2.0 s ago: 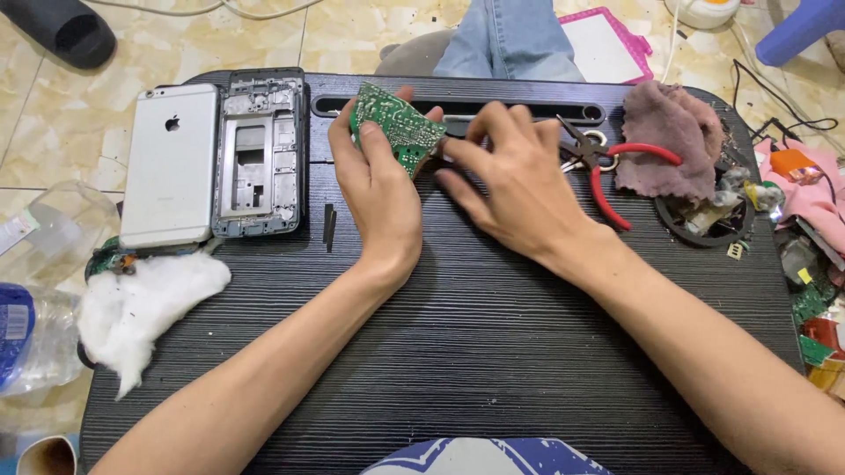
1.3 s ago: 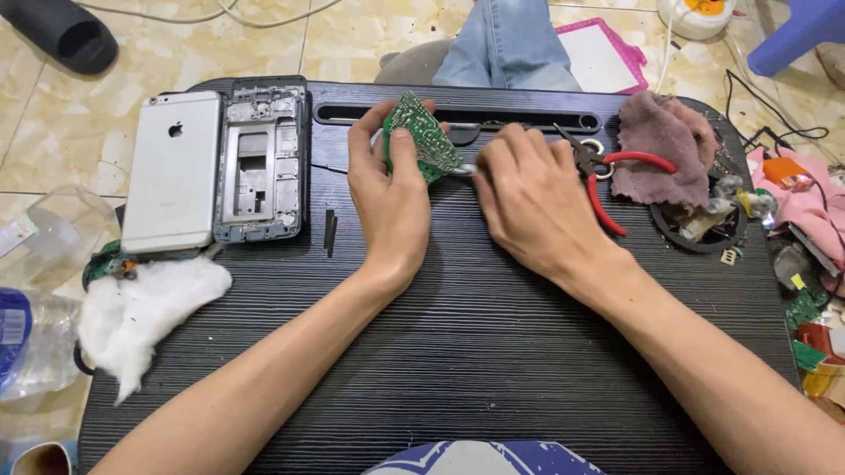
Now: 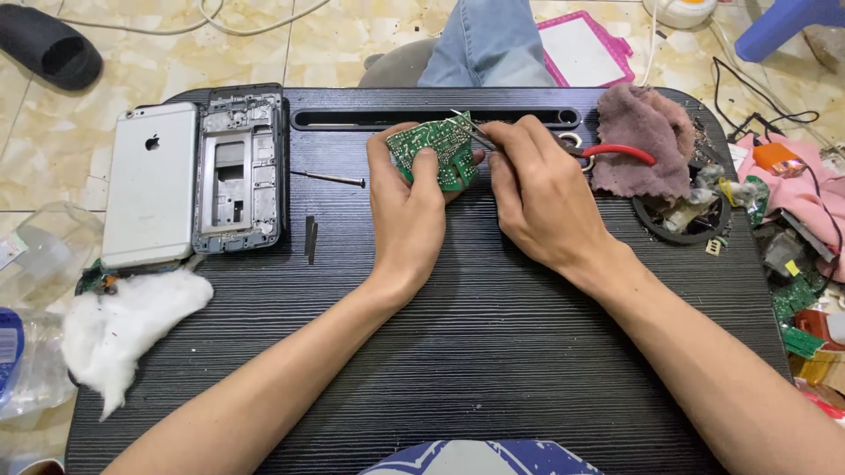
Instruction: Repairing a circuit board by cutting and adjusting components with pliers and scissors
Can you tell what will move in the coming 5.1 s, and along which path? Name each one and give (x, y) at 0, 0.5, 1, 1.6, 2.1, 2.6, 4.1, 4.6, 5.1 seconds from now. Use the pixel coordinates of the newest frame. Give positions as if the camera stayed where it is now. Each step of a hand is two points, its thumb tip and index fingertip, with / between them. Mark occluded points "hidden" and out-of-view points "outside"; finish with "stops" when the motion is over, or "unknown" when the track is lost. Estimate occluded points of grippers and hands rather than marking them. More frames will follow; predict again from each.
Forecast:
green circuit board: (436, 152) (435, 148) (421, 139) stops
left hand: (428, 148)/(417, 123) (424, 149)/(410, 117) (408, 144)/(390, 116) (407, 147)/(392, 115) (409, 143)/(395, 115) (411, 146)/(397, 116) (412, 149)/(396, 120) (413, 146)/(399, 115) (415, 145)/(400, 114)
right hand: (497, 156)/(478, 132) (487, 148)/(482, 143) (482, 147)/(471, 146) (479, 153)/(467, 155) (483, 143)/(472, 148) (485, 144)/(468, 148) (489, 145)/(475, 150) (494, 139)/(481, 143) (495, 137)/(481, 141)

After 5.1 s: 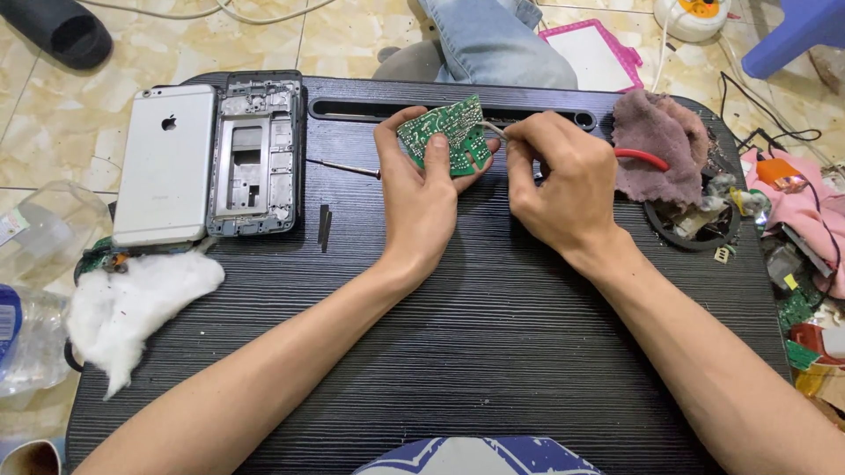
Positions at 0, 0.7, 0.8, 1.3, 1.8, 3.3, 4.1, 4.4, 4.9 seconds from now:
green circuit board: (446, 135) (453, 136) (451, 137) (450, 136) (452, 138) (450, 147) (444, 151) stops
curved metal tweezers: (510, 139) (504, 141) (499, 145) (501, 143) (503, 139) (506, 148) (495, 148) (491, 147) (493, 135)
left hand: (435, 139)/(421, 108) (469, 154)/(434, 114) (466, 154)/(432, 114) (465, 154)/(431, 113) (463, 154)/(428, 115) (496, 150)/(447, 110) (481, 151)/(442, 123) (479, 153)/(438, 123) (462, 140)/(414, 119)
right hand: (515, 136)/(501, 139) (504, 140)/(494, 142) (502, 147)/(490, 146) (500, 143)/(494, 145) (505, 139)/(494, 141) (513, 148)/(506, 146) (497, 144)/(498, 140) (494, 143)/(497, 139) (505, 135)/(504, 126)

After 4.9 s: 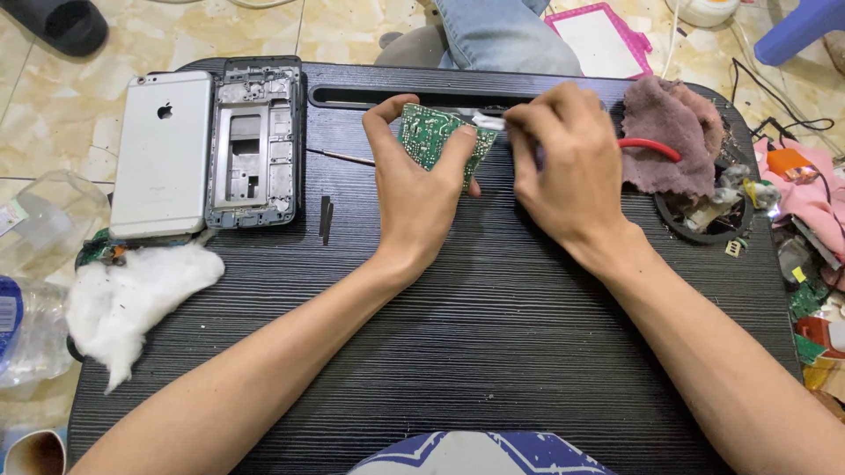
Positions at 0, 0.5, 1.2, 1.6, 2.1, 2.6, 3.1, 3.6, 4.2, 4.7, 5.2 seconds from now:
green circuit board: (442, 141) (442, 132) (474, 141) (452, 132) (426, 134) (438, 128) (410, 111) (406, 115) (413, 114) (418, 120) (431, 132)
curved metal tweezers: (499, 124) (518, 139) (526, 154) (508, 145) (343, 124) stops
red-handled pliers: (629, 144) (629, 144) (571, 125) (559, 150) (470, 153) (573, 172) (485, 180) (460, 217) (458, 215) (492, 191) (514, 152)
small white-handled scissors: (556, 166) (556, 166) (556, 166) (556, 166) (556, 166) (558, 155) (459, 166) (374, 242) (353, 208) (351, 202) (351, 202)
left hand: (468, 129)/(418, 106) (448, 122)/(426, 80) (474, 143)/(454, 101) (446, 131)/(420, 92) (414, 131)/(395, 94) (428, 122)/(409, 82) (419, 122)/(359, 73) (419, 124)/(359, 76) (420, 124)/(367, 69) (427, 126)/(381, 80) (438, 125)/(409, 84)
right hand: (512, 124)/(511, 114) (538, 156)/(531, 131) (563, 133)/(567, 108) (538, 156)/(552, 131) (465, 162)/(459, 116) (580, 170)/(562, 138) (493, 172)/(478, 151) (467, 220)/(448, 186) (472, 233)/(446, 204) (487, 207)/(467, 166) (497, 152)/(485, 113)

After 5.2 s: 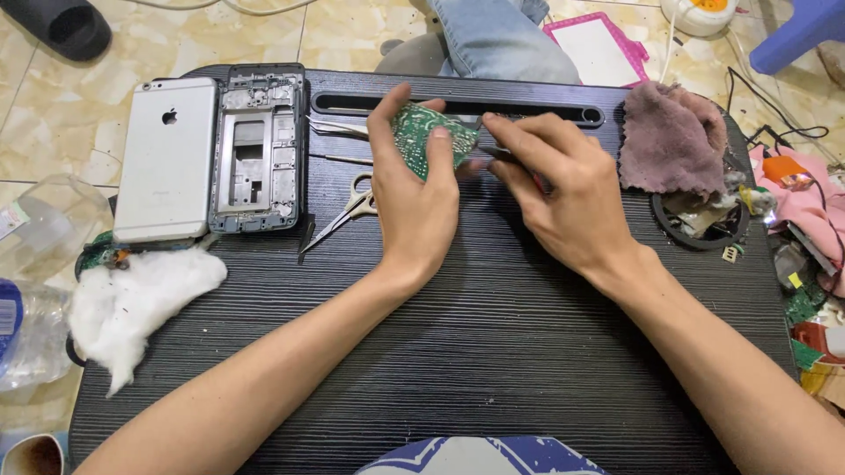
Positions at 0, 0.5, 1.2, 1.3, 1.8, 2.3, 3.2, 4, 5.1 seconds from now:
green circuit board: (433, 139) (446, 137) (468, 147) (468, 146) (461, 149) (460, 156) (460, 160) (466, 165) (465, 165)
red-handled pliers: (518, 160) (523, 155) (533, 138) (534, 138) (535, 140) (532, 141) (533, 143) (538, 155) (536, 160)
left hand: (441, 132)/(412, 91) (458, 131)/(431, 103) (476, 156)/(461, 114) (477, 158)/(468, 112) (498, 138)/(466, 114) (501, 139)/(472, 126) (505, 135)/(491, 144) (514, 144)/(495, 173) (514, 148)/(493, 176)
right hand: (498, 158)/(486, 120) (500, 159)/(508, 134) (520, 141)/(513, 106) (518, 141)/(515, 106) (522, 139)/(526, 115) (516, 144)/(522, 112) (517, 143)/(529, 121) (514, 161)/(531, 139) (515, 168)/(526, 147)

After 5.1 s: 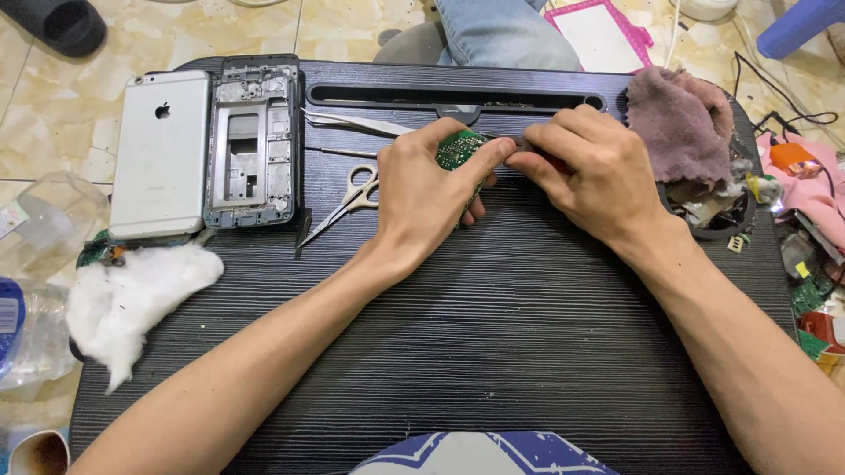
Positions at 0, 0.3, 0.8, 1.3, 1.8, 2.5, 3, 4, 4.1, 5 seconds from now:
left hand: (511, 137)/(490, 167) (502, 135)/(484, 147) (512, 139)/(490, 154) (513, 137)/(490, 165) (511, 135)/(487, 165) (509, 128)/(490, 151) (512, 135)/(486, 152) (509, 133)/(486, 147) (507, 133)/(485, 142) (508, 127)/(480, 139)
right hand: (513, 158)/(524, 137) (514, 146)/(525, 138) (518, 144)/(532, 119) (511, 155)/(534, 130) (511, 156)/(541, 149) (509, 144)/(537, 137) (509, 153)/(540, 147) (508, 154)/(542, 150) stops

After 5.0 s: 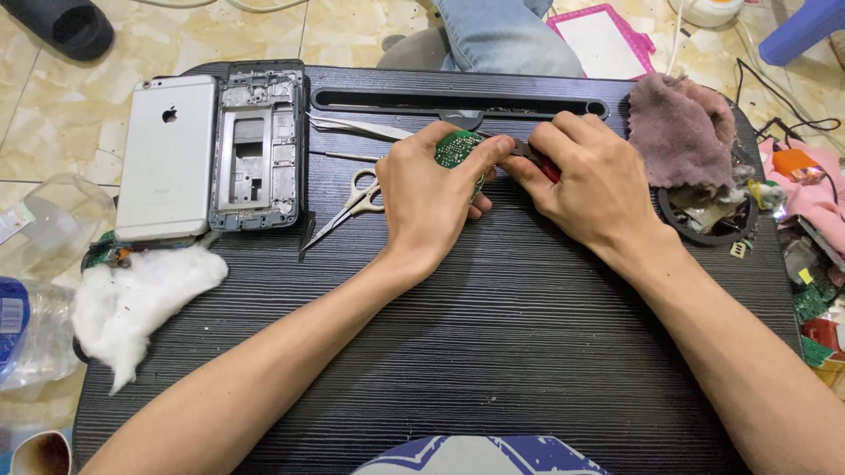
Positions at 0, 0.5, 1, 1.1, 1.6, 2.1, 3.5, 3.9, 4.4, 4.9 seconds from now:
green circuit board: (458, 156) (459, 157) (459, 158) (460, 158) (471, 151) (465, 153) (461, 143) (470, 138) stops
red-handled pliers: (533, 156) (540, 158) (531, 144) (534, 143) (536, 134) (533, 142) (534, 139) (530, 139) (531, 139) (524, 146)
left hand: (511, 133)/(483, 144) (512, 137)/(491, 156) (504, 127)/(487, 140) (506, 128)/(488, 142) (474, 132)/(469, 109) (493, 135)/(481, 109) (494, 140)/(470, 110) (485, 146)/(468, 103) (487, 157)/(471, 108) (482, 135)/(461, 118)
right hand: (505, 156)/(543, 159) (521, 156)/(538, 151) (510, 143)/(530, 144) (510, 140)/(533, 139) (516, 132)/(540, 131) (506, 143)/(534, 129) (505, 144)/(533, 124) (504, 136)/(533, 133) (503, 135)/(533, 137) (496, 140)/(524, 140)

